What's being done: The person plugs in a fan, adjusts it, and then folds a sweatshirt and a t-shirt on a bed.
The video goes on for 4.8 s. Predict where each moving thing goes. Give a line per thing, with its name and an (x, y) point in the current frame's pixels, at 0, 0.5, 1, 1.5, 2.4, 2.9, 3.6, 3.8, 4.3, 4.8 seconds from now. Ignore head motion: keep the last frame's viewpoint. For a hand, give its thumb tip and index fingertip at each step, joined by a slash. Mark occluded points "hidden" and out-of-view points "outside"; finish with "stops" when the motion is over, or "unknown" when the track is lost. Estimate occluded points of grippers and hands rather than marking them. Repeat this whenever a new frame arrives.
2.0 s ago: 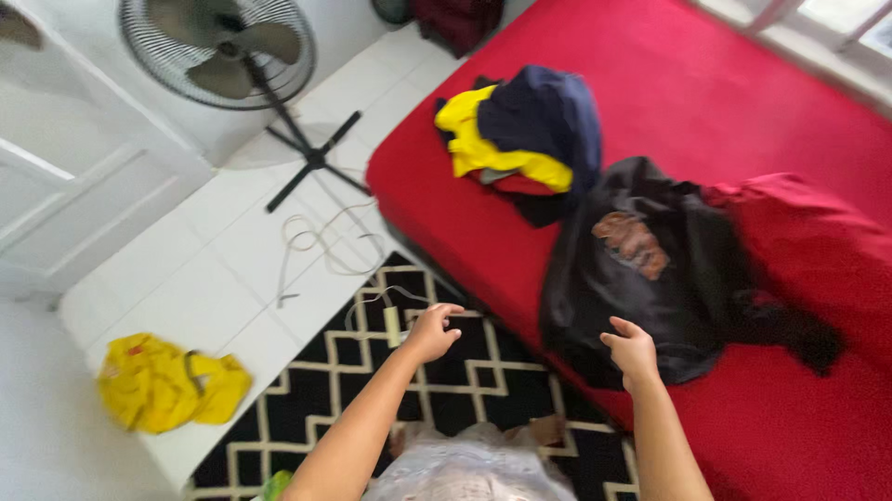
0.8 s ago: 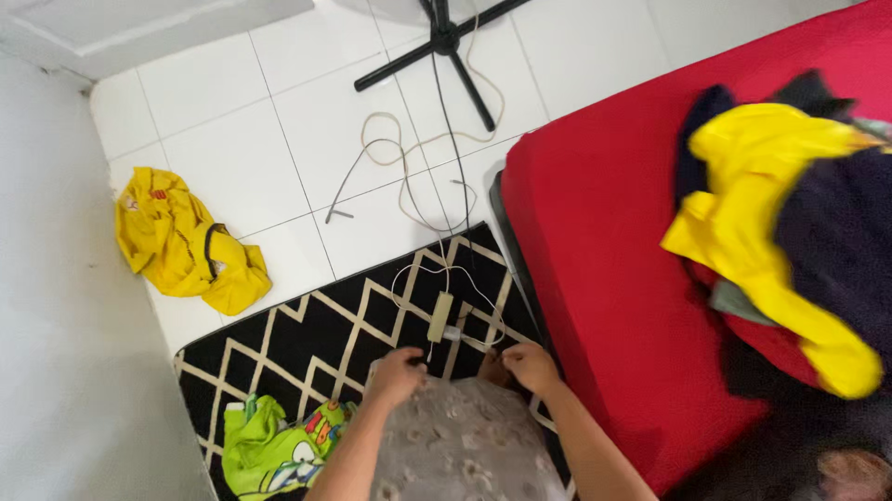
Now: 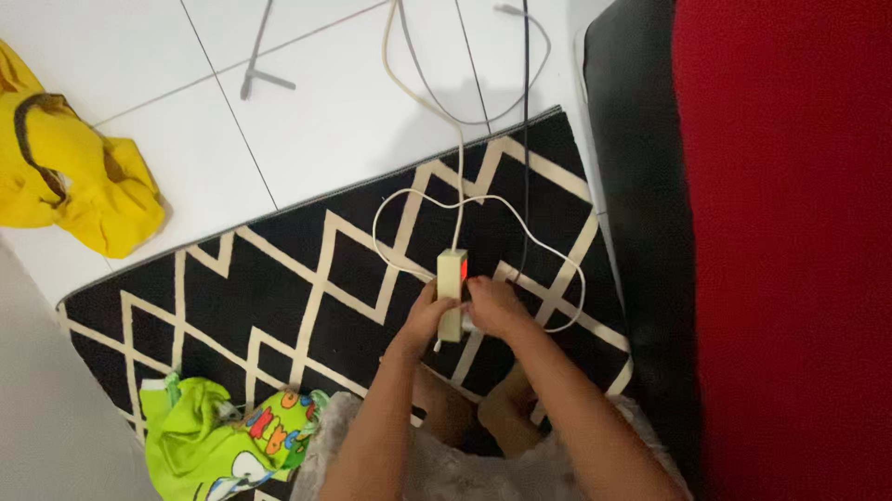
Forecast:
black fan plug with cord: (474, 289) (468, 317) (502, 309) (531, 174) outside hidden hidden hidden hidden hidden
white charger with cable: (470, 319) (470, 319) (531, 210) (473, 307) (550, 372) hidden hidden hidden hidden hidden
left hand: (458, 299)/(446, 275) (438, 294)/(452, 293) (496, 307)/(502, 300) (461, 351)/(467, 344) (488, 392)/(456, 338) unknown
right hand: (467, 306)/(470, 289) (476, 330)/(463, 282) (540, 227)/(550, 214) (522, 179)/(527, 166) outside unknown

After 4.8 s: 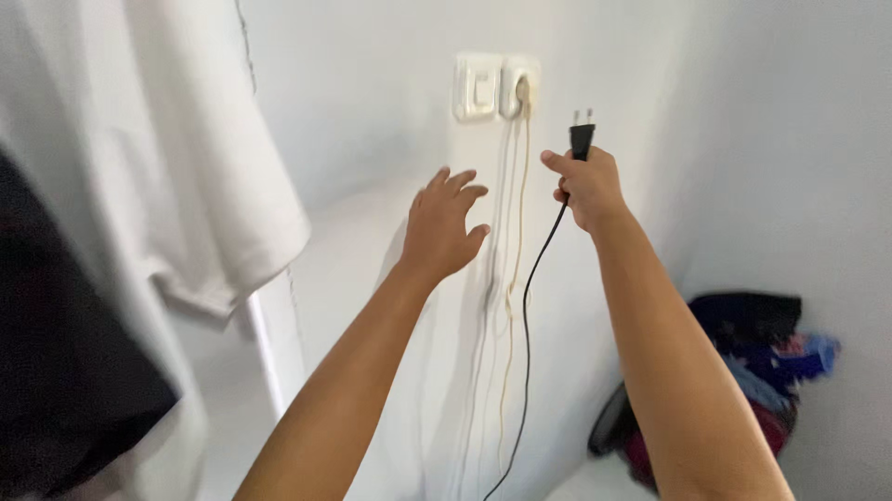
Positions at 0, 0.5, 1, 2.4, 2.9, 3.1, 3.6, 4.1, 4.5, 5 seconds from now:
black fan plug with cord: (581, 139) (546, 88) (590, 75) (518, 106) hidden hidden hidden hidden hidden hidden
cream extension cord plug: (524, 92) (535, 100) (563, 82) hidden hidden hidden hidden hidden hidden (443, 484)
left hand: (485, 229)/(482, 191) (510, 177)/(502, 102) (514, 158)/(493, 105) (497, 157)/(491, 119) (505, 219)/(488, 182) (512, 299)/(494, 270) (539, 435)/(535, 416) (507, 491)/(505, 477) outside outside
right hand: (544, 154)/(569, 164) (505, 115)/(533, 116) (551, 90)/(559, 92) (516, 95)/(539, 115) (544, 194)/(569, 175) (574, 285)/(580, 281) (580, 431)/(582, 429) (583, 478)/(584, 478) outside outside

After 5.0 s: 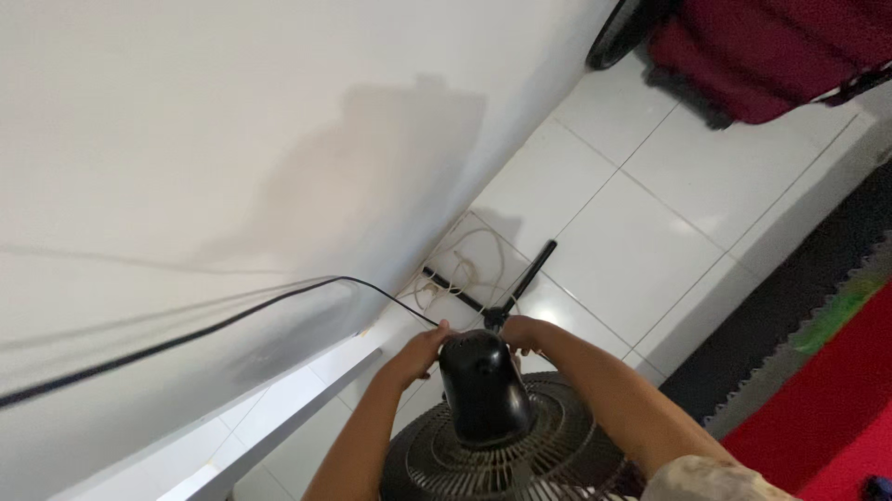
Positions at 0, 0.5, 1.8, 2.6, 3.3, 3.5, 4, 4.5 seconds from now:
left hand: (443, 324)/(456, 338) (465, 373)/(475, 355) (444, 362)/(448, 357) (439, 355)/(428, 336) (565, 391)/(568, 353) outside outside outside
right hand: (504, 350)/(510, 353) (479, 342)/(491, 349) (473, 348)/(483, 351) (565, 316)/(572, 312) outside outside outside outside

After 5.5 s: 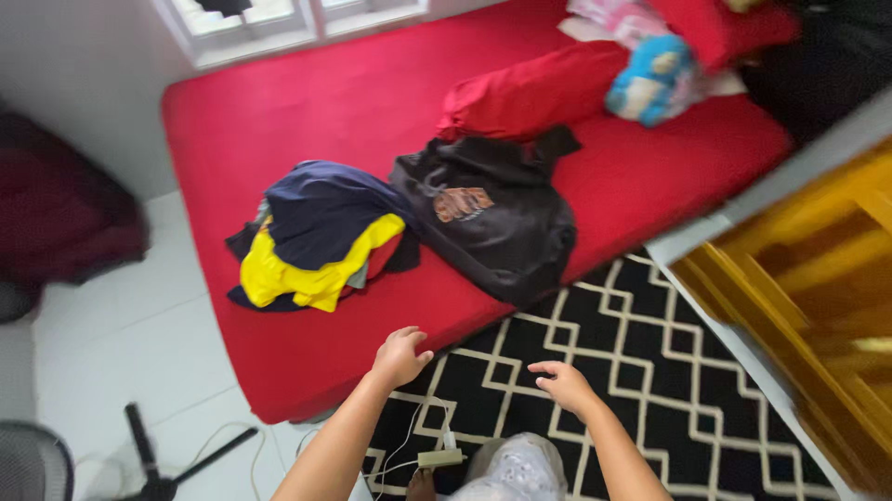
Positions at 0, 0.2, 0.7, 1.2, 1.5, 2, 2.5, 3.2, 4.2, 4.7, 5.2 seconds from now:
black SOUTH sweatshirt: (491, 216) (491, 216) (491, 216) (498, 202) (503, 206) (485, 316) (416, 367) (404, 363) (387, 449) outside (358, 482)
left hand: (429, 354)/(423, 334) (422, 330)/(412, 314) (438, 318)/(421, 310) (447, 321)/(434, 316) (460, 313)/(449, 311) (436, 329)/(446, 325) (333, 482)/(310, 491) (369, 460)/(344, 455) outside outside outside
right hand: (538, 384)/(530, 370) (511, 332)/(503, 321) (486, 300)/(477, 294) (473, 276)/(476, 284) (490, 252)/(506, 260) (492, 393)/(499, 391) (498, 399)/(477, 397) (445, 404)/(441, 400) (418, 483)/(382, 445) outside/(365, 497) (344, 449)/(330, 450)

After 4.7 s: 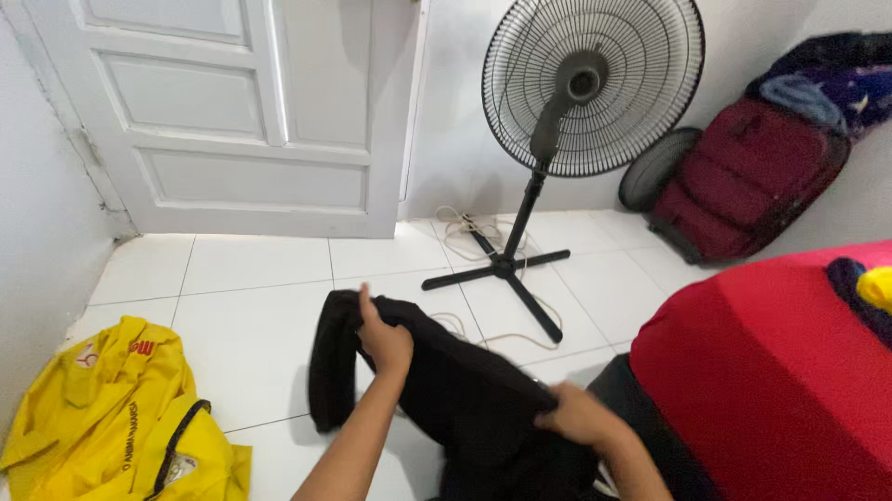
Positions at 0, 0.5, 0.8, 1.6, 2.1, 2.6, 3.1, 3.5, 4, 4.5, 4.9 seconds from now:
black SOUTH sweatshirt: (467, 404) (571, 389) (609, 420) (584, 349) (784, 198) outside hidden hidden hidden hidden outside
left hand: (398, 328)/(368, 285) (482, 354)/(472, 328) (547, 400)/(556, 366) (484, 292)/(481, 271) (665, 34)/(648, 30) outside unknown
right hand: (539, 422)/(537, 405) (654, 353)/(645, 335) (663, 336)/(652, 316) (692, 375)/(673, 369) outside unknown

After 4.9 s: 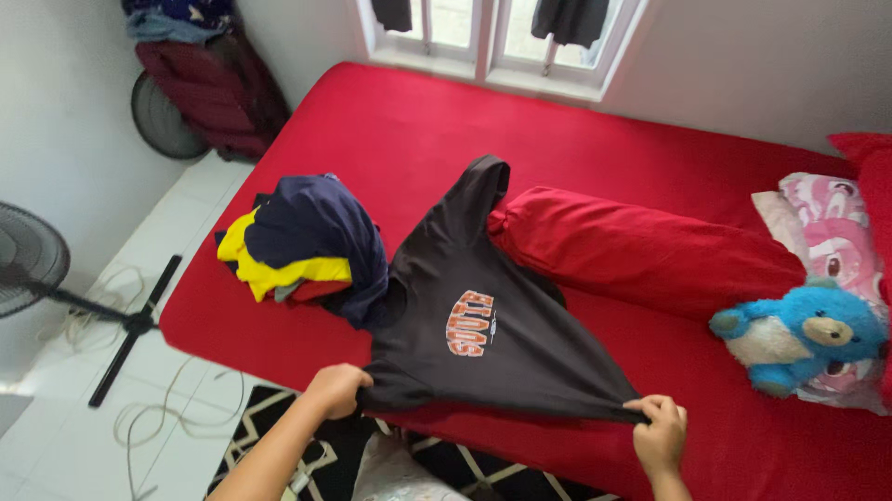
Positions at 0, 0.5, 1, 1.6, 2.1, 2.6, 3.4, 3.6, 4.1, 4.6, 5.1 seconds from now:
black SOUTH sweatshirt: (488, 327) (483, 360) (482, 361) (532, 394) (531, 367) (508, 374) (497, 375) (515, 370) (506, 363) (503, 402) (481, 469)
left hand: (347, 399)/(369, 385) (364, 469)/(372, 465) (423, 463)/(427, 447) outside/(414, 495) (407, 409)/(384, 397) (359, 406)/(349, 406) (425, 331)/(416, 311) (427, 307)/(411, 281) (436, 267)/(436, 274) (356, 328)/(364, 342) (279, 383)/(291, 386)
right hand: (647, 424)/(628, 405) (610, 464)/(618, 457) (589, 462)/(614, 463) (736, 497)/outside (633, 458)/(662, 448) (642, 441)/(662, 430) (632, 367)/(635, 374) (693, 375)/(690, 382) (672, 382)/(668, 382) (731, 404)/(720, 400) (794, 439)/(772, 429)

